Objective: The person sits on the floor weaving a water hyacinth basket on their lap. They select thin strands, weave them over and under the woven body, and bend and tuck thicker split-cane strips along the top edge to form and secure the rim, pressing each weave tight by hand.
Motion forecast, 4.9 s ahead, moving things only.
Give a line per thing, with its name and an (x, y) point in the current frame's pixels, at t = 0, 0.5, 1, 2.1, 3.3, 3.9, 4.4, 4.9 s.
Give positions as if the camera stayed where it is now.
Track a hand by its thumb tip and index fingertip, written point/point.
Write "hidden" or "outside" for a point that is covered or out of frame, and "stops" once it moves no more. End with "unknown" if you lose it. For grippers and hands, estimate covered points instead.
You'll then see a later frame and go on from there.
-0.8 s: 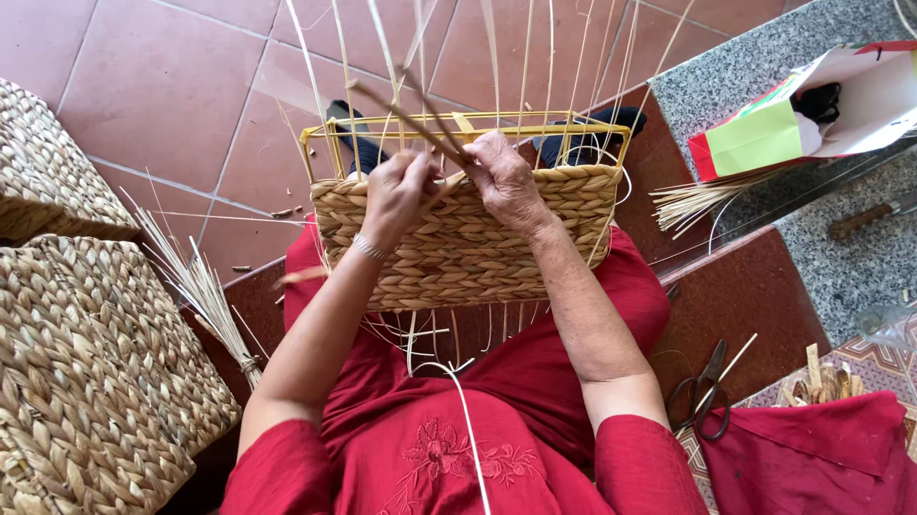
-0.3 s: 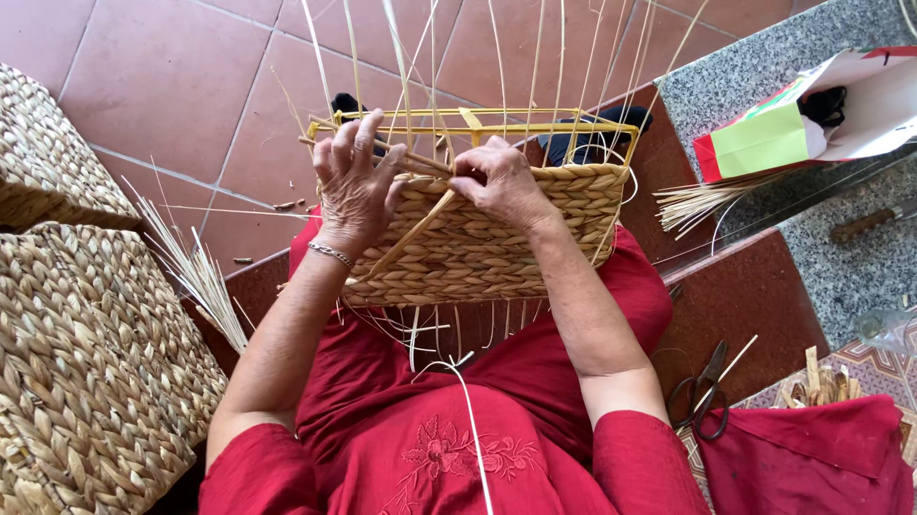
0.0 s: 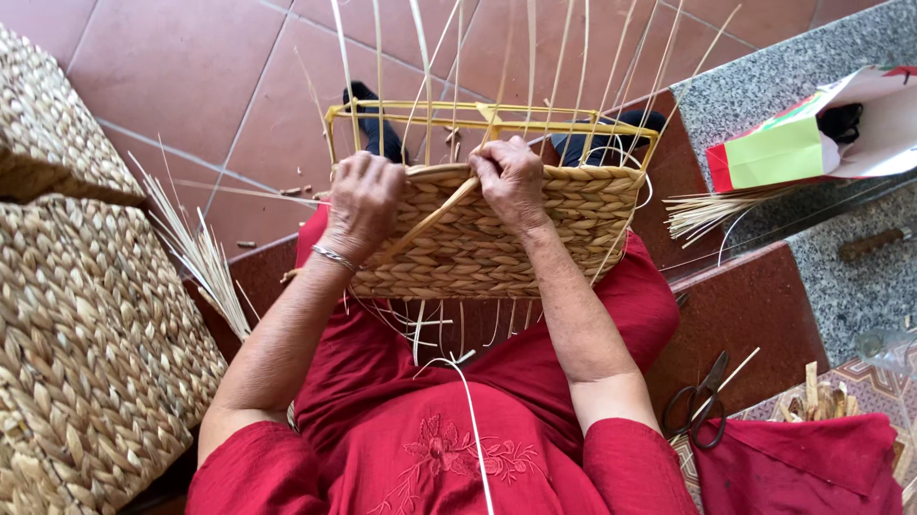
woven basket with yellow wire frame: (480, 226) (485, 204) (493, 218) (434, 237) (477, 234) stops
pale water hyacinth strand: hidden hidden hidden (760, 401) hidden (349, 194) (346, 199) (407, 186)
left hand: (403, 180)/(401, 175) (217, 210)/(212, 208) (264, 261)/(266, 259) (353, 201)/(365, 194) (99, 129)/(100, 118) (468, 185)/(461, 185) (459, 203)/(452, 177) (379, 154)/(371, 166)
right hand: (472, 158)/(475, 155) (482, 143)/(484, 139) (517, 161)/(522, 138) (763, 403)/(781, 400) (469, 171)/(472, 160) (480, 193)/(483, 189) (472, 165)/(481, 137) (462, 183)/(455, 168)

